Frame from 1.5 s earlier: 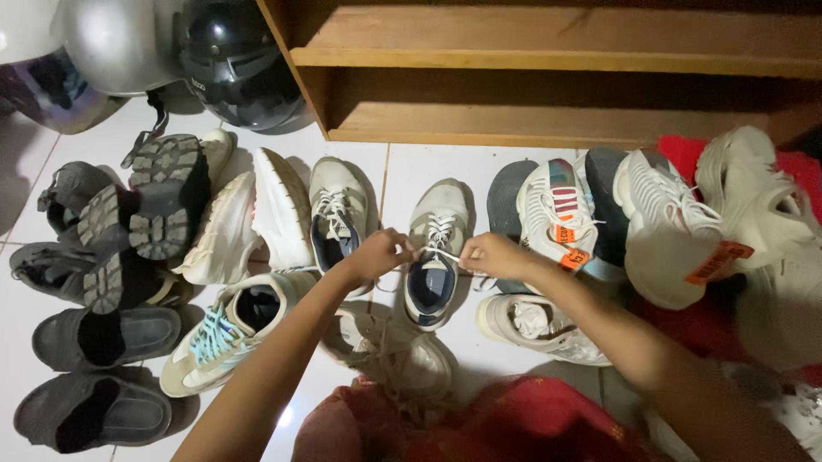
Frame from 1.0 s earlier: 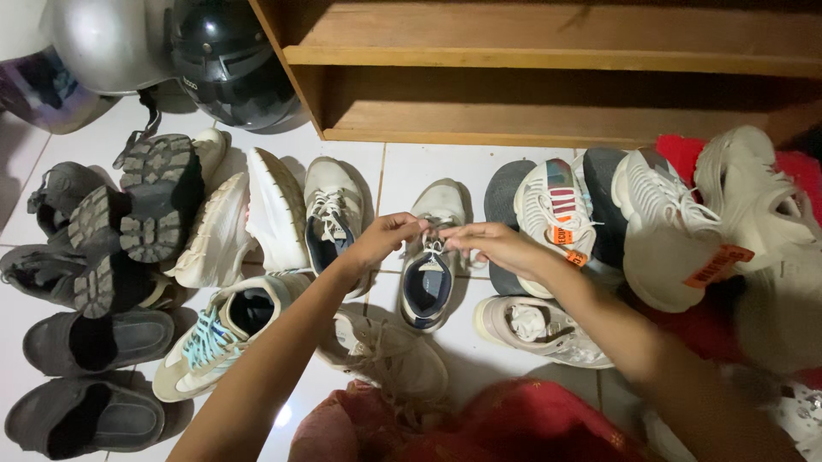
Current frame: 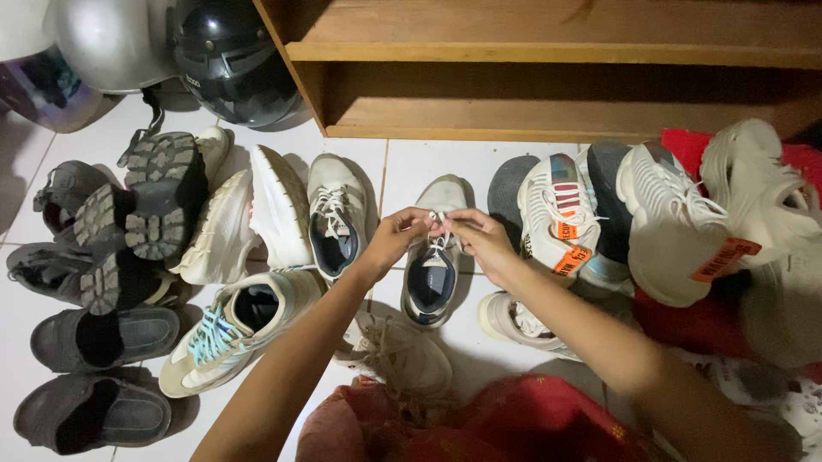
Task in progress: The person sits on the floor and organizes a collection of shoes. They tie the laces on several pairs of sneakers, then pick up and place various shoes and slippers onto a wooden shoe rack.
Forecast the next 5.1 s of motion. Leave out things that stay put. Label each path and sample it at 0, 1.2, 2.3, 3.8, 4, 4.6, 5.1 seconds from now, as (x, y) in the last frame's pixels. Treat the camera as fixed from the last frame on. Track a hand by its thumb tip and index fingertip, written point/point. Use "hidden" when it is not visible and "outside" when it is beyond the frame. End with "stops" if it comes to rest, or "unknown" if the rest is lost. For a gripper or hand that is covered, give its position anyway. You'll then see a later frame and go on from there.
left hand: (425, 221)/(433, 218) (434, 235)/(435, 231) (431, 241)/(432, 242) (404, 239)/(403, 238) (391, 241)/(386, 228) (414, 263)/(409, 261) (425, 283)/(412, 275)
right hand: (449, 224)/(447, 219) (450, 230)/(448, 233) (447, 240)/(448, 237) (475, 250)/(480, 232) (471, 248)/(462, 229) (448, 277)/(450, 276) (448, 284)/(436, 285)

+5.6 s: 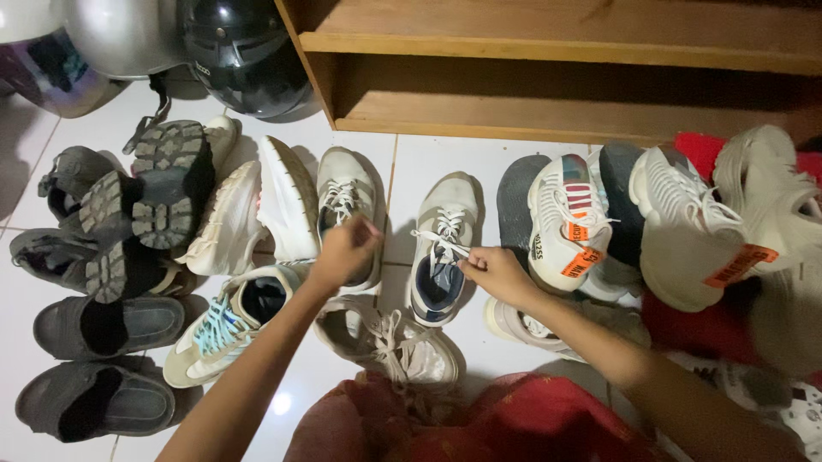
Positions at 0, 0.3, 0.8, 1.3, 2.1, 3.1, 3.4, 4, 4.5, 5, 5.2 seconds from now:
beige sneaker with navy lining and white laces: (444, 249) (446, 248) (447, 247) (457, 239) (471, 231) stops
beige sneaker with navy lining and white laces: (347, 213) (350, 219) (352, 217) (395, 236) (393, 239) (398, 239) (402, 234) (404, 237) (397, 239) (400, 244) (398, 246)
left hand: (378, 237)/(373, 233) (327, 241)/(313, 219) (339, 224)/(333, 211) (387, 256)/(376, 233) (387, 266)/(366, 246) (398, 270)/(400, 235) (418, 276)/(416, 242) (404, 246)/(416, 256) (413, 270)/(409, 227) (388, 275)/(384, 258) (384, 270)/(387, 258)
right hand: (460, 264)/(472, 275) (451, 254)/(467, 264) (411, 307)/(408, 276) (439, 269)/(441, 262) (413, 267)/(413, 260) (443, 269)/(449, 274) (453, 279)/(457, 278) (445, 281)/(431, 279) (441, 282)/(436, 294) (441, 266)/(434, 266) (439, 270)/(448, 282)

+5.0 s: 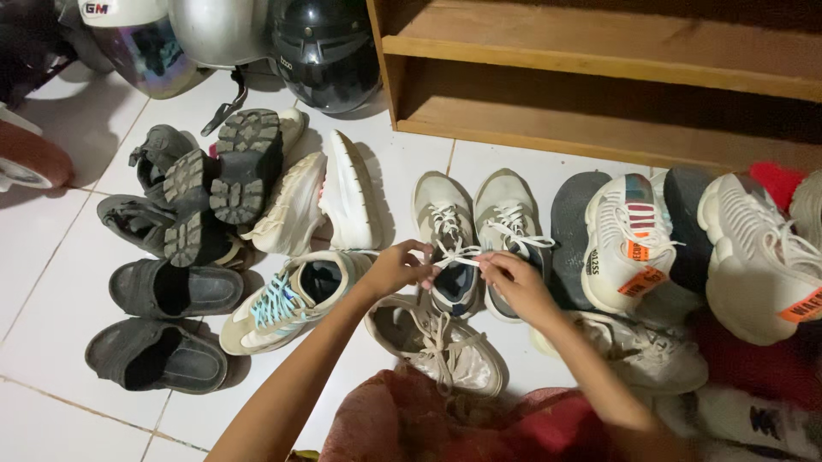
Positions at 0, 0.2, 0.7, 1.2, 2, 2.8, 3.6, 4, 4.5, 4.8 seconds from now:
beige sneaker with navy lining and white laces: (447, 241) (445, 243) (442, 240) (446, 237) (461, 225) (458, 220) (461, 221) (463, 221) (460, 220) (461, 213)
left hand: (433, 270)/(429, 254) (430, 265)/(432, 254) (427, 247)/(421, 246) (325, 224)/(324, 225) (419, 210)/(428, 215) (433, 235)/(441, 213) (436, 217)/(439, 214) (430, 218)/(425, 218) (430, 231)/(429, 220) (444, 229)/(446, 213)
right hand: (487, 267)/(478, 267) (485, 270)/(492, 284) (484, 266)/(482, 270) (556, 263)/(549, 262) (463, 163)/(451, 172) (470, 231)/(477, 232) (479, 225)/(486, 231) (492, 225)/(503, 230) (493, 228)/(505, 227) (472, 227)/(480, 198)

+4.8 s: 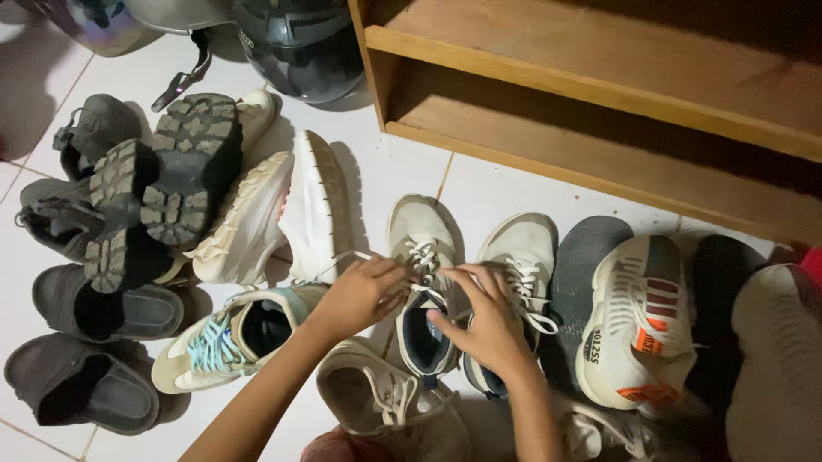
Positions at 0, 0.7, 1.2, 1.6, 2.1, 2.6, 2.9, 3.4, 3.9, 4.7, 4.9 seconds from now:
left hand: (403, 298)/(407, 277) (403, 291)/(403, 286) (385, 300)/(391, 289) (404, 290)/(408, 276) (405, 291)/(403, 282) (406, 293)/(409, 293) (425, 282)/(422, 292) (412, 275)/(422, 274) (413, 273)/(405, 266) (420, 276)/(426, 272) (421, 274)/(428, 272)
right hand: (433, 310)/(447, 271) (440, 303)/(449, 310) (454, 310)/(460, 320) (449, 312)/(445, 321) (451, 325)/(451, 330) (448, 310)/(446, 318) (451, 288)/(439, 288) (448, 282)/(437, 279) (440, 281)/(441, 277) (442, 279)/(447, 273) (440, 278)/(449, 271)

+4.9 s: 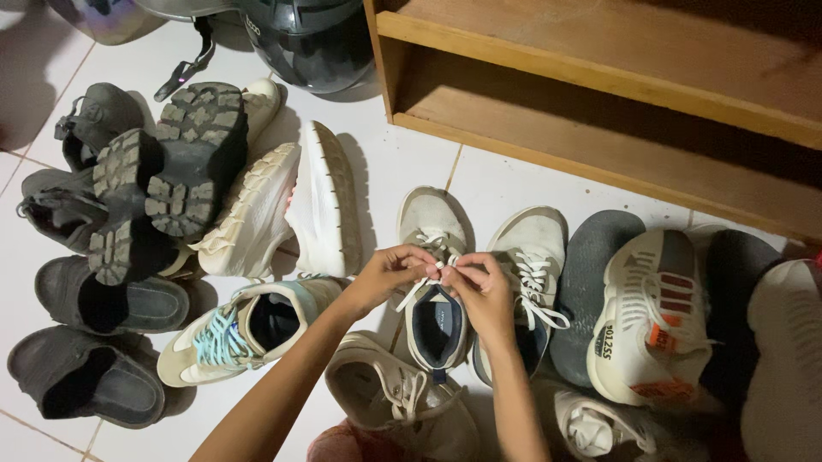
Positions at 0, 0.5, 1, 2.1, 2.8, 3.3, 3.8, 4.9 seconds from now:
left hand: (428, 268)/(434, 265) (430, 270)/(431, 256) (429, 269)/(428, 270) (424, 271)/(424, 271) (428, 270)/(427, 270) (426, 283)/(429, 278) (433, 272)/(429, 262) (411, 281)/(415, 274)
right hand: (448, 272)/(457, 264) (445, 274)/(441, 259) (442, 274)/(444, 267) (434, 285)/(436, 270) (446, 275)/(449, 271) (439, 280)/(443, 280) (441, 280)/(446, 275) (453, 277)/(461, 274)

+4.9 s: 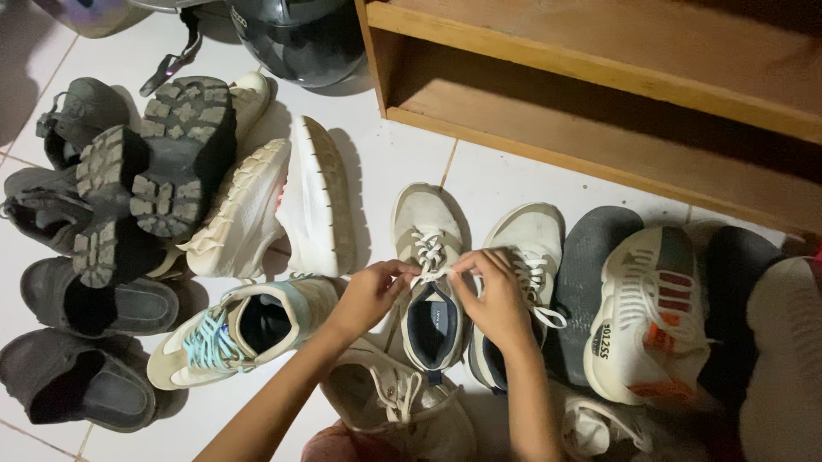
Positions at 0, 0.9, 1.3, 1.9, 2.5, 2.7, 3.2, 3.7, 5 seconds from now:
left hand: (408, 278)/(413, 271) (405, 273)/(409, 277) (410, 276)/(408, 278) (410, 267)/(413, 269) (406, 285)/(406, 288) (406, 295)/(403, 299) (400, 299)/(386, 295) (397, 301)/(381, 296) (425, 322)/(421, 313)
right hand: (451, 274)/(459, 271) (468, 281)/(474, 282) (458, 283)/(465, 281) (448, 291)/(453, 294) (454, 272)/(464, 274) (460, 269)/(466, 274) (454, 274)/(456, 279) (447, 257)/(442, 262) (458, 323)/(456, 317)

